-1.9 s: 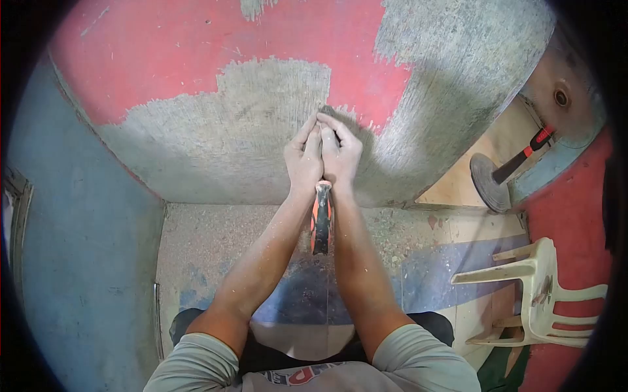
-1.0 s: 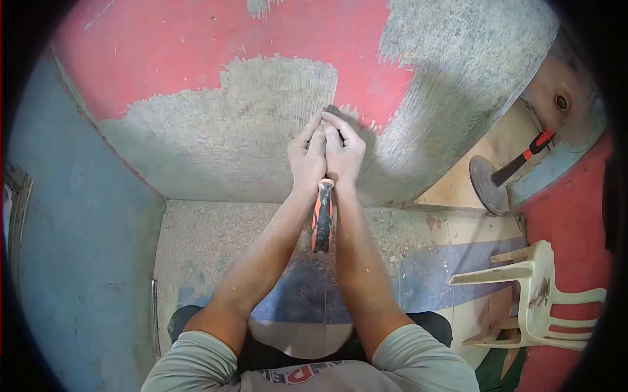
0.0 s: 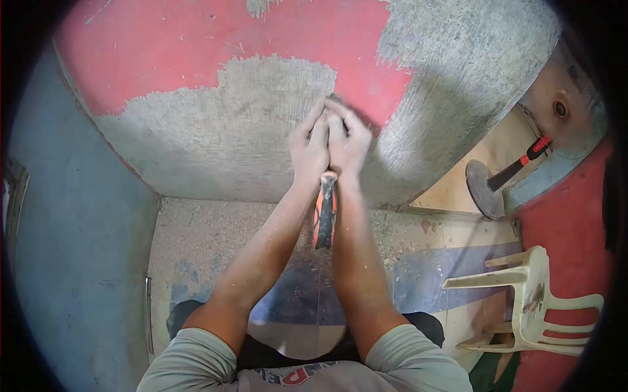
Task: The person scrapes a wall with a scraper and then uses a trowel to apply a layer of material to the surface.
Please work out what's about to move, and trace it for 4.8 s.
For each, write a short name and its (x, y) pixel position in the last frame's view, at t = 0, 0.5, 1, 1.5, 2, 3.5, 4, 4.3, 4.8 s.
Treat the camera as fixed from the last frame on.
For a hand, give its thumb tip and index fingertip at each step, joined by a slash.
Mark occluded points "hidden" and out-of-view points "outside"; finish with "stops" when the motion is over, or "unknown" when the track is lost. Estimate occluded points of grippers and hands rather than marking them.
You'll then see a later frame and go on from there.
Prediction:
trowel with orange and black handle: (328, 182) (333, 176) (333, 163) (336, 168) (333, 166) (335, 183) (329, 194) (331, 173) (329, 177)
left hand: (324, 120)/(321, 102) (327, 111)/(325, 94) (330, 98)/(328, 82) (332, 99)/(330, 84) (332, 96)/(331, 81) (333, 121)/(331, 106) (325, 132)/(324, 116) (329, 110)/(326, 94) (328, 111)/(326, 96)
right hand: (336, 116)/(331, 104) (340, 106)/(335, 94) (342, 89)/(337, 77) (343, 97)/(339, 86) (345, 94)/(339, 83) (344, 118)/(340, 107) (336, 129)/(331, 120) (343, 102)/(338, 92) (339, 108)/(335, 96)

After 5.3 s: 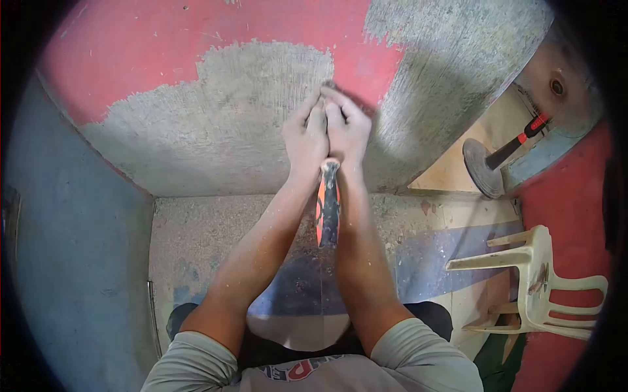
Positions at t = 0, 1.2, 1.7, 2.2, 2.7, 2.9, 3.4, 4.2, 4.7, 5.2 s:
trowel with orange and black handle: (330, 171) (334, 159) (332, 158) (318, 177) (312, 191) (312, 170) (311, 154) (321, 191) (313, 178) (326, 158)
left hand: (319, 106)/(316, 90) (324, 89)/(321, 73) (323, 88)/(320, 74) (310, 111)/(308, 97) (306, 130)/(304, 116) (308, 105)/(304, 90) (306, 81)/(303, 67) (314, 127)/(311, 118) (313, 111)/(306, 101) (329, 87)/(320, 71)
right hand: (331, 103)/(326, 93) (335, 84)/(329, 74) (334, 84)/(327, 73) (323, 107)/(318, 96) (315, 124)/(310, 116) (320, 99)/(314, 90) (318, 74)/(313, 63) (323, 128)/(324, 119) (334, 105)/(322, 101) (340, 82)/(332, 76)

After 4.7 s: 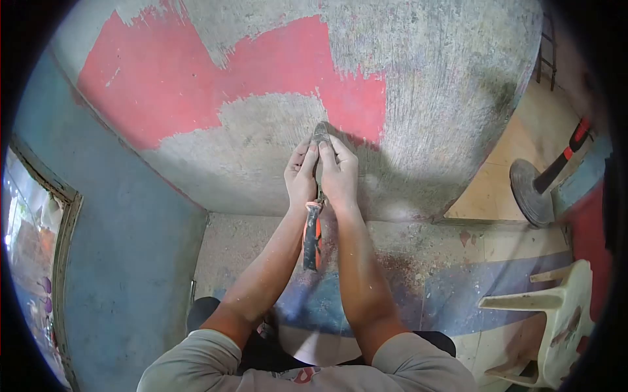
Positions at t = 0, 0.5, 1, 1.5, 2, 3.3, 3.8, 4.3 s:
trowel with orange and black handle: (313, 210) (318, 192) (318, 189) (333, 204) (323, 191) (323, 196) (316, 184) (314, 197)
left hand: (313, 149)/(311, 139) (316, 129)/(310, 113) (315, 124)/(311, 112) (327, 143)/(325, 136) (316, 126)/(315, 116) (319, 133)/(318, 125) (312, 121)/(309, 112) (312, 135)/(311, 129)
right hand: (326, 143)/(318, 140) (326, 123)/(323, 116) (321, 117)/(318, 111) (335, 137)/(334, 132) (328, 121)/(325, 117) (329, 126)/(327, 122) (318, 113)/(316, 108) (318, 131)/(320, 127)

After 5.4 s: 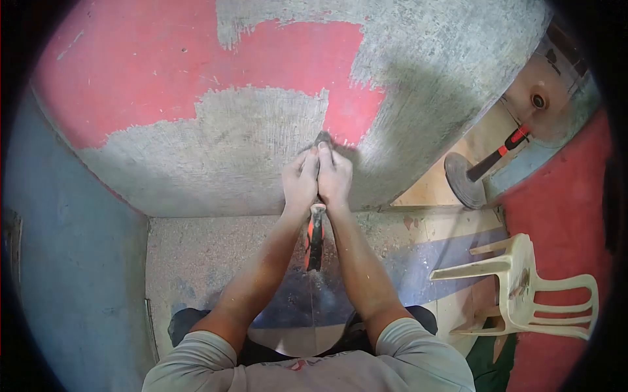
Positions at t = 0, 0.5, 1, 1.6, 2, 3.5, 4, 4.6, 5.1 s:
trowel with orange and black handle: (317, 213) (324, 200) (324, 200) (327, 195) (324, 204) (323, 209) (324, 210) (332, 196) (328, 192)
left hand: (312, 152)/(320, 150) (318, 132)/(318, 120) (316, 134)/(317, 121) (321, 128)/(321, 114) (319, 139)/(318, 126) (318, 146)/(316, 132) (322, 148)/(319, 134) (328, 130)/(325, 117) (328, 124)/(327, 111)
right hand: (323, 144)/(318, 155) (328, 127)/(323, 140) (328, 125)/(323, 138) (333, 121)/(325, 135) (329, 132)/(324, 141) (329, 135)/(325, 151) (331, 140)/(328, 153) (338, 120)/(333, 135) (339, 111)/(332, 128)

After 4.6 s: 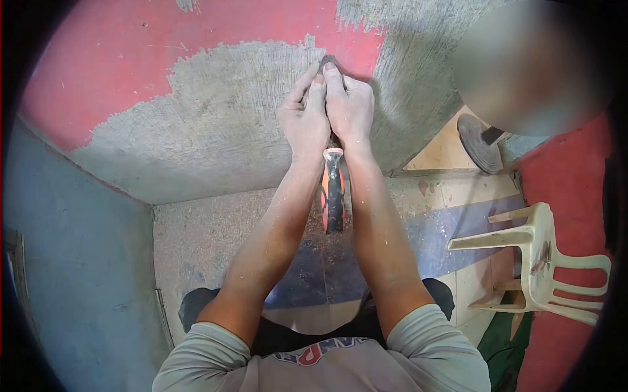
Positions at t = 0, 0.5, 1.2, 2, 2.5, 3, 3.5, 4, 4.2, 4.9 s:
trowel with orange and black handle: (333, 159) (327, 154) (331, 177) (335, 159) (335, 157) (335, 150) (337, 153) (339, 154) (331, 179) (333, 186)
left hand: (320, 83)/(316, 69) (318, 74)/(316, 61) (319, 107)/(316, 94) (327, 82)/(322, 71) (325, 79)/(323, 67) (326, 72)/(322, 62) (329, 75)/(326, 62) (329, 79)/(327, 68) (322, 113)/(319, 102) (322, 125)/(321, 114)
right hand: (329, 69)/(328, 88) (329, 58)/(325, 81) (326, 95)/(328, 109) (336, 68)/(333, 90) (335, 65)/(334, 87) (335, 57)/(334, 80) (339, 59)/(336, 82) (338, 64)/(338, 84) (331, 101)/(331, 116) (331, 111)/(333, 128)

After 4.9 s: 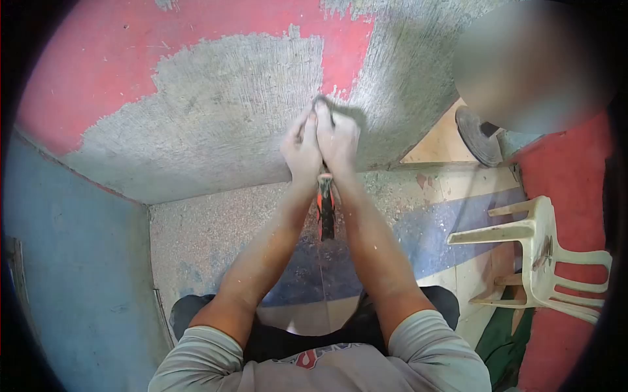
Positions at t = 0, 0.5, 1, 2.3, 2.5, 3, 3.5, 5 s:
trowel with orange and black handle: (325, 181) (320, 182) (316, 181) (306, 192) (306, 197) (303, 191) (300, 193) (292, 202)
left hand: (313, 118)/(311, 107) (307, 117)/(312, 113) (303, 118)/(309, 114) (295, 132)/(301, 127) (294, 138)/(299, 135) (289, 130)/(296, 127) (285, 132)/(291, 129) (279, 148)/(287, 149)
right hand: (321, 103)/(324, 121) (318, 102)/(319, 121) (313, 104)/(314, 121) (304, 119)/(307, 135) (302, 127)/(304, 141) (298, 119)/(300, 134) (293, 122)/(298, 138) (286, 141)/(291, 156)

